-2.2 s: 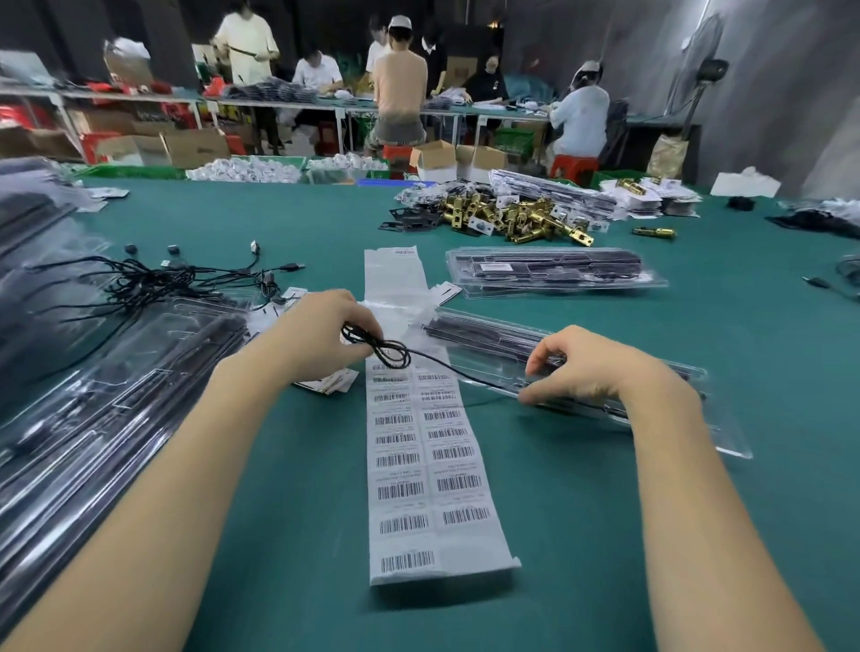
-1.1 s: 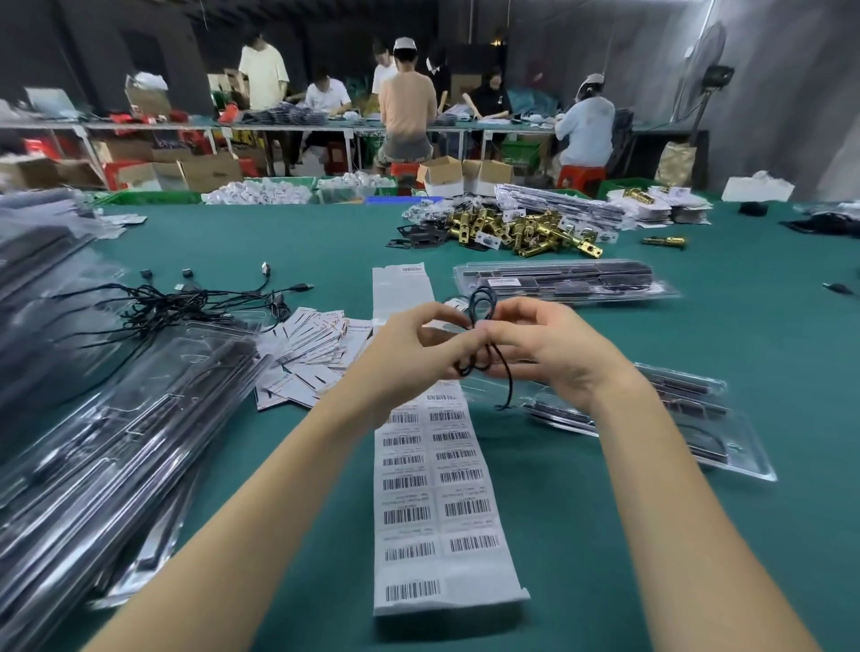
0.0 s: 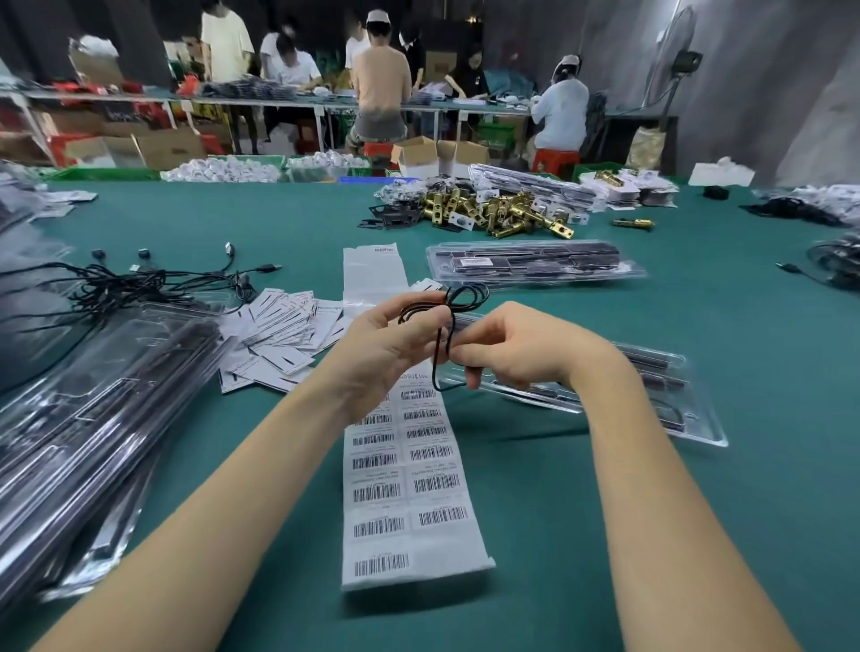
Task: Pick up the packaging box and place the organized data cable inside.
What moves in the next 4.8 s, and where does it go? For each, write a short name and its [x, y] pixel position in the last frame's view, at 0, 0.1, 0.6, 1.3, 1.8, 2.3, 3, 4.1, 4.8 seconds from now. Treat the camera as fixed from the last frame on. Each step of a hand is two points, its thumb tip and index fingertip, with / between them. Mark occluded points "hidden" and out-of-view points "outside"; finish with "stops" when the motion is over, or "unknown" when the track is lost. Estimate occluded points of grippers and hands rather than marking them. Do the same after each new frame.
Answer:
black data cable: [447, 305] [447, 309] [438, 313] [476, 337] [436, 304] [469, 332] [430, 321] [431, 314] [421, 333]
left hand: [446, 318]/[450, 301] [447, 321]/[447, 305] [444, 319]/[428, 307] [472, 348]/[463, 306] [429, 314]/[430, 295] [456, 344]/[451, 308] [428, 329]/[418, 309] [422, 288]/[425, 306] [425, 329]/[433, 317]
right hand: [453, 350]/[440, 366] [453, 357]/[442, 375] [495, 316]/[480, 313] [464, 315]/[464, 310] [468, 362]/[441, 350] [465, 298]/[464, 297] [445, 352]/[435, 343] [440, 340]/[419, 280] [425, 345]/[415, 346]

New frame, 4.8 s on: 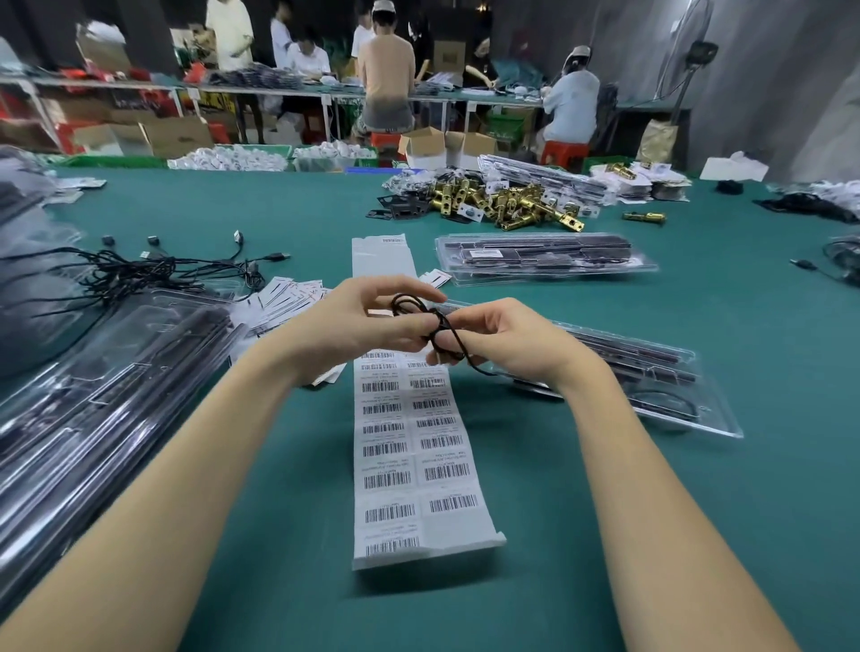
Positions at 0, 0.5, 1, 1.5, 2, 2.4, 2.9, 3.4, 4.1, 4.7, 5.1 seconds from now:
black data cable: [433, 323] [445, 316] [453, 310] [443, 325] [432, 338] [454, 326] [457, 342] [467, 363] [445, 371] [442, 383] [436, 405]
left hand: [437, 319]/[444, 306] [444, 326]/[449, 306] [437, 299]/[438, 294] [457, 334]/[460, 315] [434, 347]/[448, 341] [450, 322]/[446, 312] [463, 327]/[452, 327] [462, 341]/[451, 348] [395, 385]/[399, 375] [410, 372]/[413, 365] [414, 384]/[407, 379]
right hand: [436, 334]/[425, 336] [467, 296]/[446, 328] [465, 341]/[456, 295] [466, 314]/[467, 320] [473, 352]/[469, 322] [470, 339]/[457, 303] [467, 348]/[450, 331] [449, 376]/[455, 357] [470, 376]/[457, 362] [459, 396]/[455, 369] [456, 409]/[446, 385]

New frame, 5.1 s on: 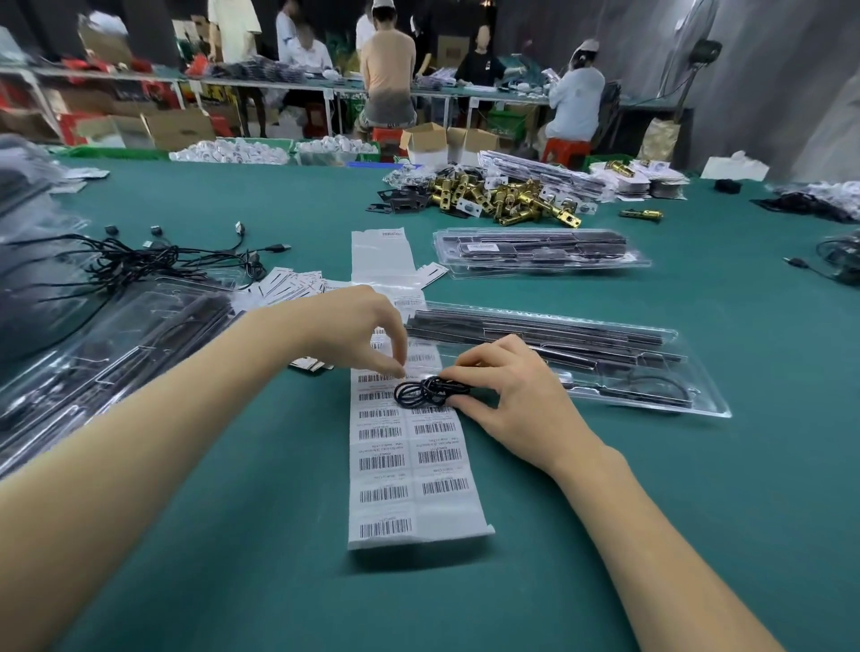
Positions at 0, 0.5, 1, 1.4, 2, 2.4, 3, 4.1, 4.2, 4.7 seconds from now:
black data cable: [430, 391] [429, 395] [412, 400] [407, 399] [406, 401] [410, 402] [406, 400] [408, 408] [408, 410] [413, 400]
left hand: [409, 370]/[402, 366] [399, 365]/[400, 369] [416, 359]/[414, 360] [407, 354]/[406, 361] [417, 365]/[410, 364] [392, 370]/[403, 364] [415, 347]/[406, 350] [389, 367]/[397, 361] [390, 370]/[401, 359] [397, 368]/[414, 361]
right hand: [449, 395]/[440, 372] [445, 397]/[437, 378] [432, 405]/[425, 387] [426, 401]/[417, 387] [422, 397]/[416, 398] [423, 397]/[407, 387] [420, 396]/[409, 380] [422, 402]/[409, 391] [422, 404]/[410, 393] [429, 400]/[424, 387]

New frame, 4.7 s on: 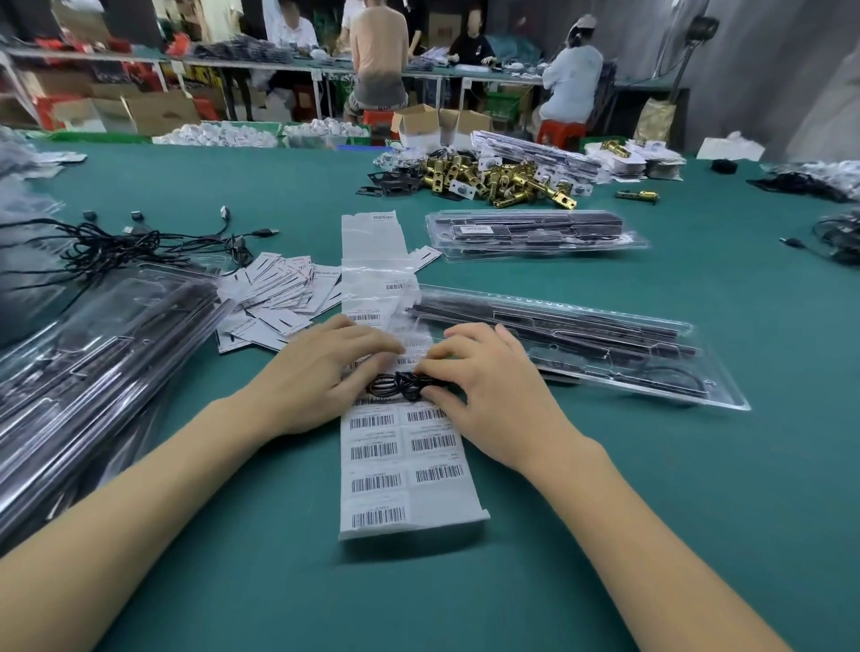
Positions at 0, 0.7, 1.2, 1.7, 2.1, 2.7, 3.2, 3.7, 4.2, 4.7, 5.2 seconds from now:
black data cable: [406, 386] [434, 361] [465, 359] [470, 358] [474, 350] [478, 351] [479, 348] [469, 350] [469, 349] [463, 348] [447, 344]
clear plastic packaging box: [558, 344] [558, 344] [558, 344] [558, 344] [551, 330] [549, 326] [548, 325] [537, 319] stops
left hand: [388, 354]/[407, 347] [430, 373]/[446, 339] [440, 355]/[447, 350] [444, 346]/[451, 344] [453, 338]/[454, 344] [474, 356]/[478, 318] [472, 358]/[465, 333] [488, 387]/[476, 331] [494, 382]/[480, 338] [511, 381]/[495, 334] [498, 373]/[495, 354]
right hand: [422, 386]/[417, 373] [461, 352]/[453, 353] [477, 398]/[482, 361] [483, 388]/[487, 376] [501, 365]/[480, 365] [479, 373]/[489, 331] [480, 377]/[488, 333] [499, 389]/[486, 339] [505, 385]/[485, 334] [529, 355]/[509, 356] [478, 307]/[484, 317]

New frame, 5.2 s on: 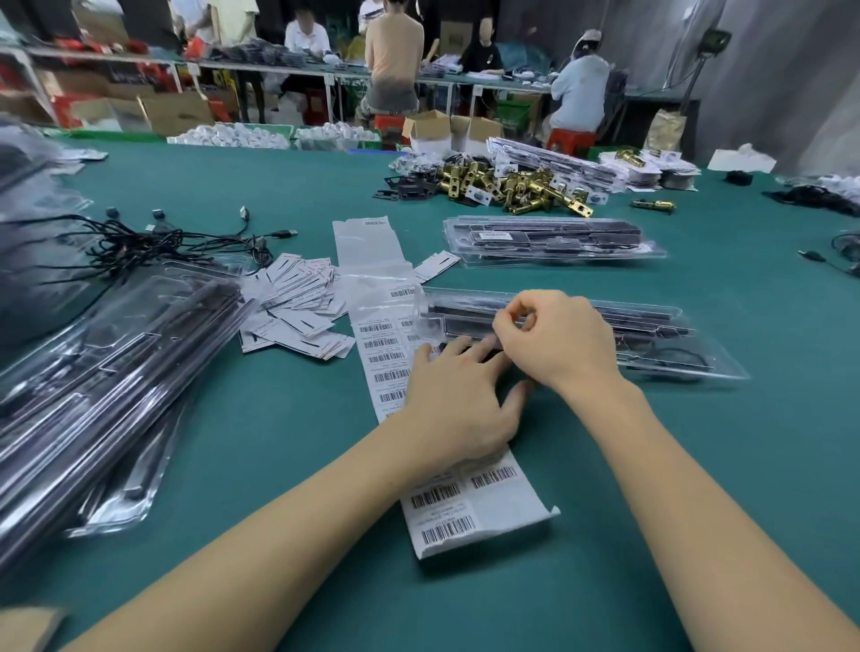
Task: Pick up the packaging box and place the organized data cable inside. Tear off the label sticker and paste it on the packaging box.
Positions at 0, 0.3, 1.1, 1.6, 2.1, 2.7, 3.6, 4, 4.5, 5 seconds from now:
barcode label sheet: [413, 380] [413, 377] [408, 363] [413, 379] [410, 375] [409, 372] [410, 376] [406, 378] [408, 378] [400, 373]
small white label card: [437, 265] [437, 265] [420, 266] [419, 202] [448, 306] [498, 314] [472, 319] [462, 316] [461, 318] [473, 326]
left hand: [524, 380]/[518, 360] [503, 358]/[520, 348] [479, 336]/[484, 342] [493, 338]/[496, 329] [479, 356]/[477, 347] [499, 349]/[505, 331] [489, 342]/[491, 329] [483, 339]/[470, 356] [476, 343]/[470, 365] [457, 358]/[455, 369]
right hand: [503, 313]/[508, 324] [465, 268]/[451, 277] [428, 270]/[409, 266] [421, 202]/[419, 204] [465, 303]/[455, 292] [531, 336]/[514, 316] [510, 322]/[501, 312] [498, 328]/[486, 320] [491, 355]/[476, 322] [463, 364]/[461, 315]

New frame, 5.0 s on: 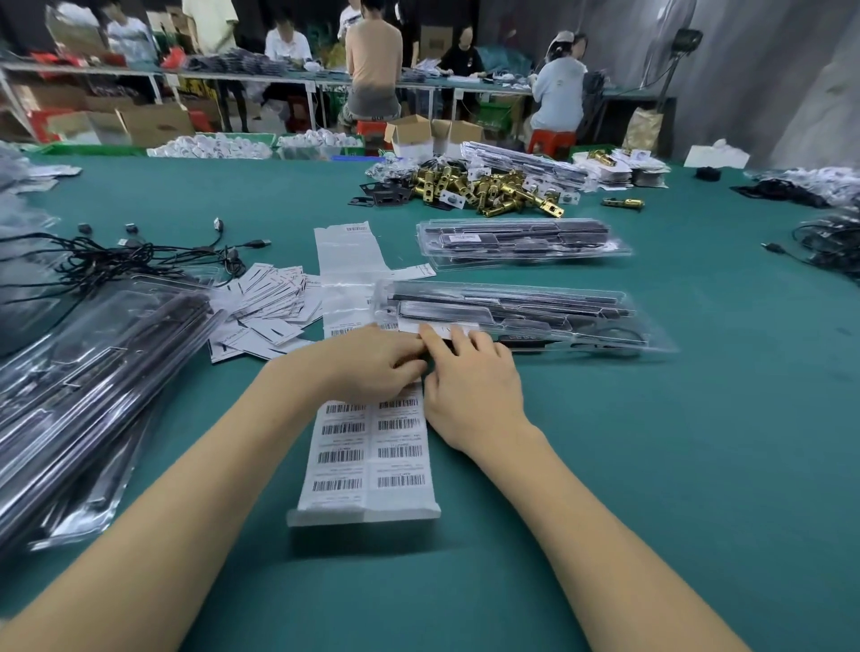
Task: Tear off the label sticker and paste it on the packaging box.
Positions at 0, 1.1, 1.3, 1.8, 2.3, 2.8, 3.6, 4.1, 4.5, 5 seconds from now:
barcode label sheet: [368, 376] [357, 374] [355, 369] [354, 370] [355, 369] [352, 368] [349, 374] stops
left hand: [422, 359]/[422, 370] [397, 365]/[427, 353] [360, 349]/[386, 341] [346, 350]/[385, 341] [361, 354]/[390, 341] [338, 356]/[386, 343] [402, 324]/[413, 299] [396, 331]/[394, 313] [401, 337]/[390, 322] [402, 345]/[390, 328]
right hand: [428, 364]/[427, 317] [414, 368]/[420, 317] [407, 367]/[407, 325] [406, 365]/[408, 325] [406, 367]/[403, 326] [399, 362]/[402, 329] [398, 364]/[418, 329] [397, 367]/[421, 322] [395, 369]/[425, 338] [393, 371]/[426, 346]

